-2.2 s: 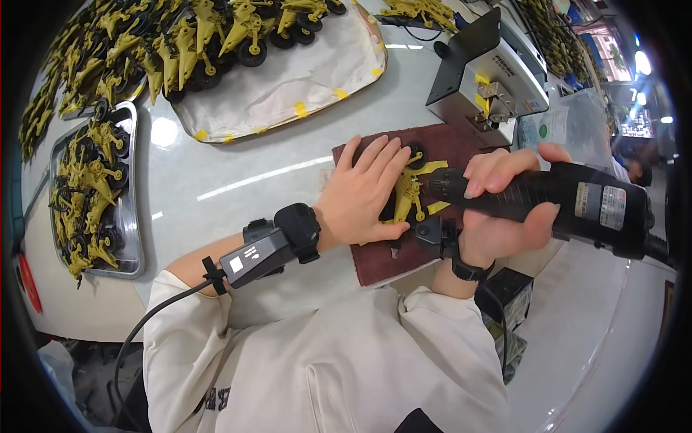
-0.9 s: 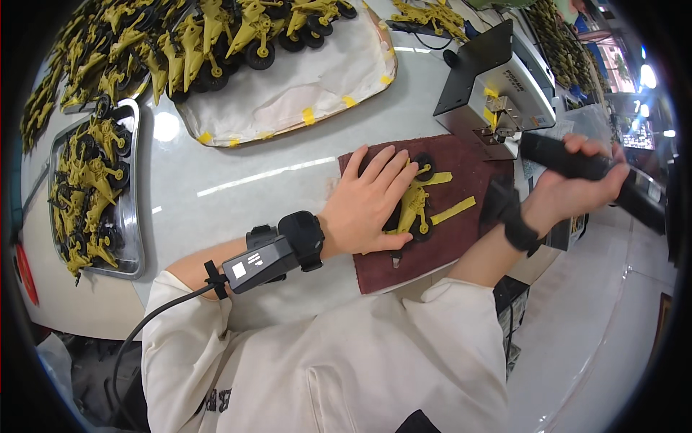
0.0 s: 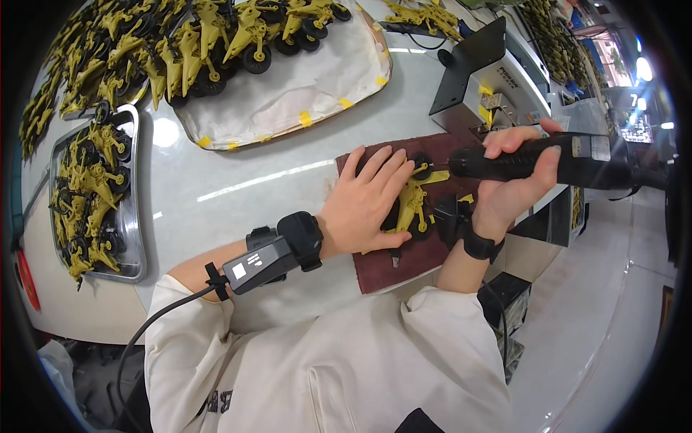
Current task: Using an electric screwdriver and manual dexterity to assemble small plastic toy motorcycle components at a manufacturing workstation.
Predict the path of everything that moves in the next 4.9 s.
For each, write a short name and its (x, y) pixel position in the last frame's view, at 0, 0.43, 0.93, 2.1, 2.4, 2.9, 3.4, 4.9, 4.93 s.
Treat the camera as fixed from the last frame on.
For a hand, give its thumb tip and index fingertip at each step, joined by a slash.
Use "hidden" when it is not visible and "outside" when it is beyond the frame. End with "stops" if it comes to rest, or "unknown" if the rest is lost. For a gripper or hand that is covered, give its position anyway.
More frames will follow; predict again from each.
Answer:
black electric screwdriver: (546, 160) (544, 170) (527, 147) (595, 145) (581, 121) (542, 244) (532, 257) (534, 235) (546, 225)
right hand: (557, 151)/(540, 118) (564, 163)/(544, 125) (513, 136)/(507, 111) (607, 122)/(599, 110) (595, 96)/(580, 97) (551, 264)/(544, 187) (541, 273)/(536, 207) (553, 258)/(537, 198) (567, 246)/(546, 190)

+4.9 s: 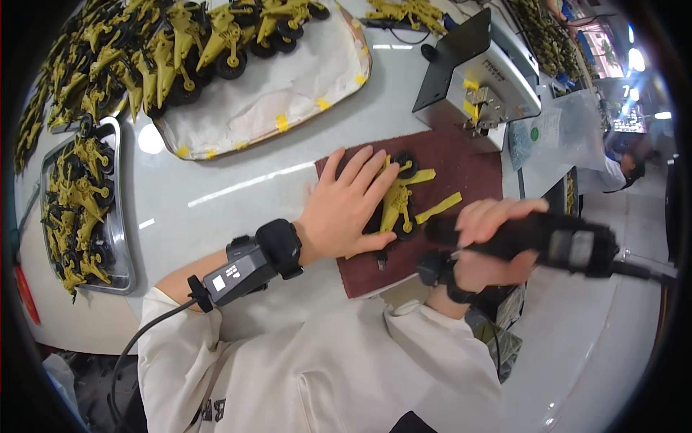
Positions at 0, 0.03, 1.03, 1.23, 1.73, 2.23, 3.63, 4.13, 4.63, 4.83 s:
black electric screwdriver: (524, 238) (537, 227) (564, 181) (528, 293) (504, 301) (491, 274) (593, 211) (562, 149) (547, 214) (532, 185)
yellow toy motorcycle: (394, 198) (393, 198) (392, 202) (394, 201) (392, 203) (388, 199) hidden (94, 174) stops
yellow toy motorcycle: hidden hidden hidden hidden hidden hidden outside (386, 207) (396, 212) (394, 213)
left hand: (389, 234)/(394, 165) (389, 235)/(394, 166) (389, 239)/(393, 168) (389, 242)/(397, 165) (387, 242)/(394, 169) (379, 236)/(393, 163) (305, 11)/outside (371, 280)/(394, 221) (385, 258)/(400, 190) (389, 259)/(398, 189)
right hand: (545, 263)/(527, 198) (560, 249)/(537, 188) (582, 177)/(562, 133) (524, 339)/(541, 236) (489, 346)/(518, 244) (453, 297)/(477, 225) (621, 219)/(610, 173) (582, 134)/(568, 104) (563, 229)/(552, 155) (546, 186)/(530, 133)

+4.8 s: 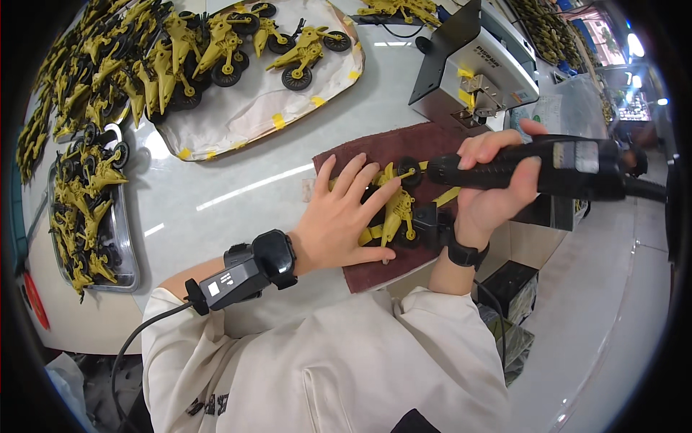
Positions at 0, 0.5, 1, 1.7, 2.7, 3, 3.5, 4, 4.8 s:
black electric screwdriver: (530, 168) (520, 146) (578, 113) (505, 167) (546, 167) (519, 193) (519, 194) (555, 169) (535, 253)
left hand: (391, 252)/(398, 181) (392, 250)/(397, 181) (392, 240)/(393, 177) (389, 240)/(394, 160) (389, 237)/(393, 165) (388, 237)/(396, 168) (389, 237)/(395, 170) (386, 237)/(392, 170) (386, 235)/(398, 172)
right hand: (543, 167)/(525, 116) (513, 152)/(493, 111) (591, 82)/(574, 75) (505, 180)/(479, 115) (572, 178)/(538, 112) (515, 207)/(496, 138) (515, 210)/(507, 141) (570, 160)/(554, 113) (536, 300)/(530, 184)

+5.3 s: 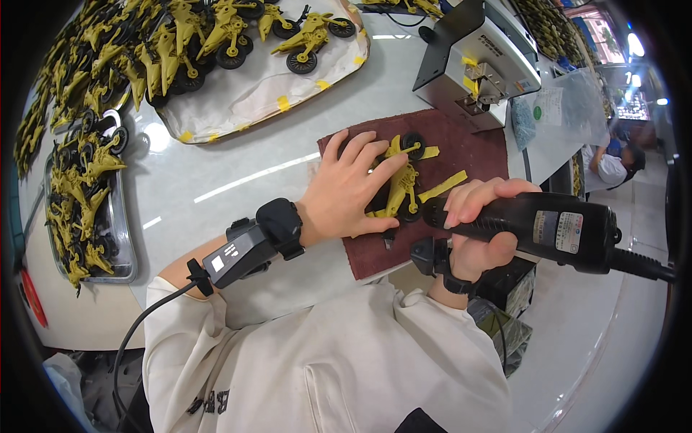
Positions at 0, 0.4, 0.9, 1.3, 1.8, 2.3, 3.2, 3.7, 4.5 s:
black electric screwdriver: (524, 224) (583, 170) (558, 129) (525, 246) (516, 238) (509, 231) (517, 124) (523, 128) (577, 93)
yellow toy motorcycle: (400, 181) (401, 181) (398, 179) (401, 181) (400, 180) (398, 176) (70, 255) hidden hidden
yellow toy motorcycle: (311, 35) (311, 35) (311, 35) (311, 35) (311, 35) (311, 35) (311, 35) (308, 27) (341, 55)
left hand: (391, 221)/(405, 157) (392, 220)/(405, 157) (391, 220)/(401, 156) (392, 219)/(405, 155) (390, 219)/(404, 156) (387, 214)/(401, 152) (71, 217)/(46, 219) (313, 72)/(345, 12) (333, 92)/(346, 27)
right hand: (503, 251)/(510, 175) (615, 173)/(595, 120) (594, 120)/(562, 79) (521, 311)/(529, 183) (514, 290)/(499, 180) (485, 268)/(471, 173) (506, 113)/(511, 95) (505, 113)/(515, 97) (573, 65)/(563, 62)

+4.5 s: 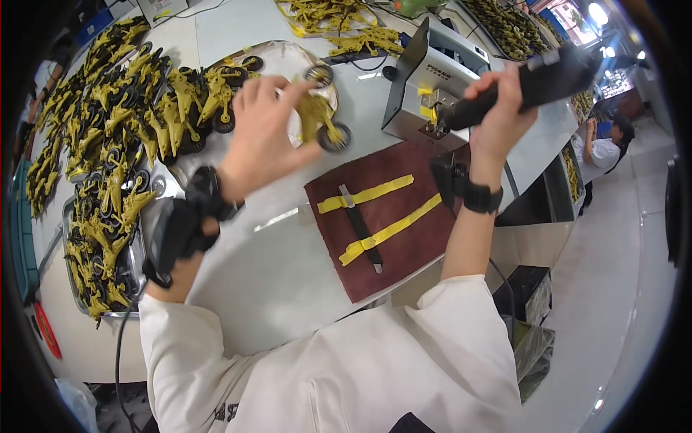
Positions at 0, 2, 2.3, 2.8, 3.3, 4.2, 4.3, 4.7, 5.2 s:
black electric screwdriver: (519, 89) (519, 105) (476, 168) (441, 157) (525, 91) (463, 120) (460, 118) (469, 122) (526, 97)
yellow toy motorcycle: (311, 110) (378, 206) (373, 204) (371, 208) (376, 206) stops
left hand: (309, 143)/(311, 86) (386, 247)/(372, 170) (383, 246)/(367, 166) (382, 245)/(369, 171) (385, 246)/(374, 179) stops
right hand: (506, 65)/(501, 65) (533, 80)/(516, 65) (498, 201)/(472, 111) (421, 177)/(410, 126) (538, 62)/(528, 55) (466, 115)/(448, 90) (462, 117)/(440, 93) (472, 125)/(448, 92) (532, 71)/(519, 63)

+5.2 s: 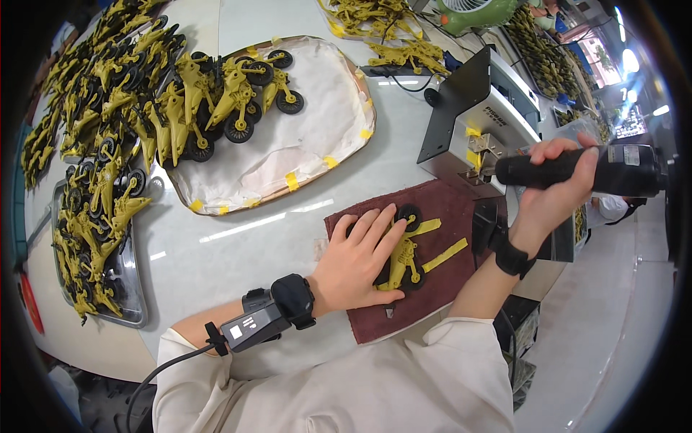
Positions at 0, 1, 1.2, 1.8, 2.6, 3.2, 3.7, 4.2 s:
black electric screwdriver: (578, 171) (517, 308) (516, 312) (509, 307) (530, 259) (493, 311) (550, 182) (461, 123)
yellow toy motorcycle: (401, 253) hidden hidden (400, 250) (398, 250) (400, 250) (399, 254) (81, 242)
right hand: (594, 149)/(578, 130) (530, 344)/(531, 257) (529, 353)/(535, 269) (499, 346)/(505, 265) (565, 286)/(538, 204) (486, 338)/(476, 255) (529, 163)/(535, 143) (429, 133)/(476, 110)

